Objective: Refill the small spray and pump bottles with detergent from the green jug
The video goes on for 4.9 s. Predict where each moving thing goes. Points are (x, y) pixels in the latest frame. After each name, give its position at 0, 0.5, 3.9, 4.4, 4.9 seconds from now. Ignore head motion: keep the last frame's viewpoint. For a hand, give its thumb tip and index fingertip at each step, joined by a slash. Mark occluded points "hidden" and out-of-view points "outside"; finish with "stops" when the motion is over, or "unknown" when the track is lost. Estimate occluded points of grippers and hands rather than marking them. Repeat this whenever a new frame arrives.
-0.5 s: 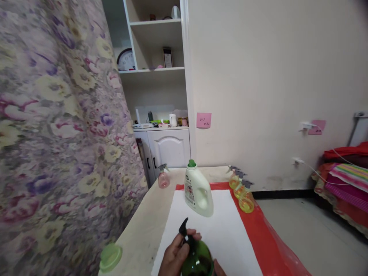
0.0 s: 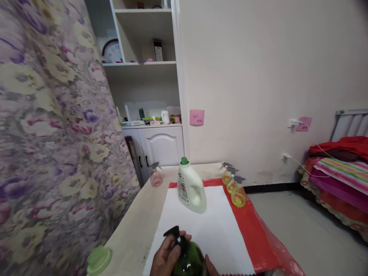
dark green round bottle: (188, 265) (189, 270) hidden hidden (177, 234)
black pump head with white tube: (178, 237) (179, 239) (141, 222) (143, 220) (144, 216)
left hand: (179, 244)/(181, 234) (182, 246)/(181, 239) (146, 220)/(144, 219) (149, 217)/(147, 221) (147, 212)/(149, 212)

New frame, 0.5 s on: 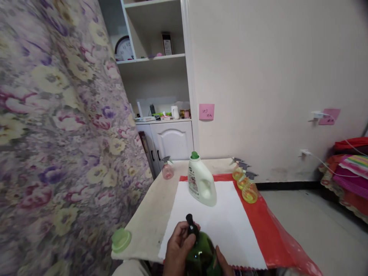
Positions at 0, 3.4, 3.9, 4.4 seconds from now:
dark green round bottle: (202, 256) hidden hidden (191, 225)
black pump head with white tube: (192, 227) (156, 211) (158, 209) (158, 206)
left hand: (194, 234)/(193, 227) (159, 208)/(157, 207) (162, 206)/(160, 209) (160, 201)/(162, 201)

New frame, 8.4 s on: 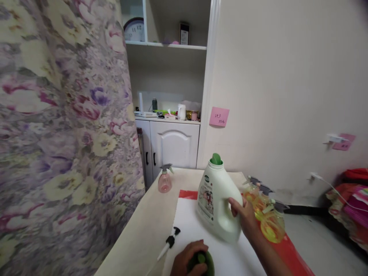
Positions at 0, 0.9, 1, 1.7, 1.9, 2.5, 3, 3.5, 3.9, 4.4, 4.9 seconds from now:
dark green round bottle: (202, 265) outside outside outside outside outside outside outside stops
pale green detergent jug: (220, 201) outside outside outside outside outside outside outside stops
left hand: (203, 268)/(208, 251) outside/(214, 259) outside/(214, 259) outside/(215, 261) outside/(215, 260) outside/(214, 260) outside/(215, 262) outside/(215, 264) stops
right hand: (229, 199)/(235, 210) outside outside outside outside outside outside outside stops

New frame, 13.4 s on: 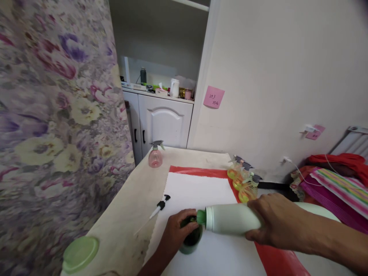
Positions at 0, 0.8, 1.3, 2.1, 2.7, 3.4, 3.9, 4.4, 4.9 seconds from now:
dark green round bottle: (190, 235) (190, 235) (190, 235) (191, 232) (190, 228) (190, 235) (193, 234) (205, 237) (206, 236)
black pump head with white tube: (161, 205) (161, 205) (161, 205) (161, 205) (161, 205) (161, 205) (162, 204) (169, 200) (210, 197)
pale green detergent jug: (252, 220) (252, 220) (251, 223) (217, 188) (202, 179) stops
left hand: (197, 224)/(200, 216) (197, 223)/(200, 215) (196, 224)/(199, 215) (195, 229)/(197, 216) (192, 234)/(197, 217) (162, 208)/(164, 202) (162, 209)/(164, 203) (174, 202)/(173, 198) (219, 203)/(206, 191)
right hand: (252, 232)/(256, 224) (253, 233)/(256, 225) (252, 235)/(256, 227) (227, 183)/(234, 192) (212, 178)/(214, 187) (188, 257)/(197, 216) (189, 252)/(198, 217) (203, 255)/(211, 220) (203, 256)/(211, 219)

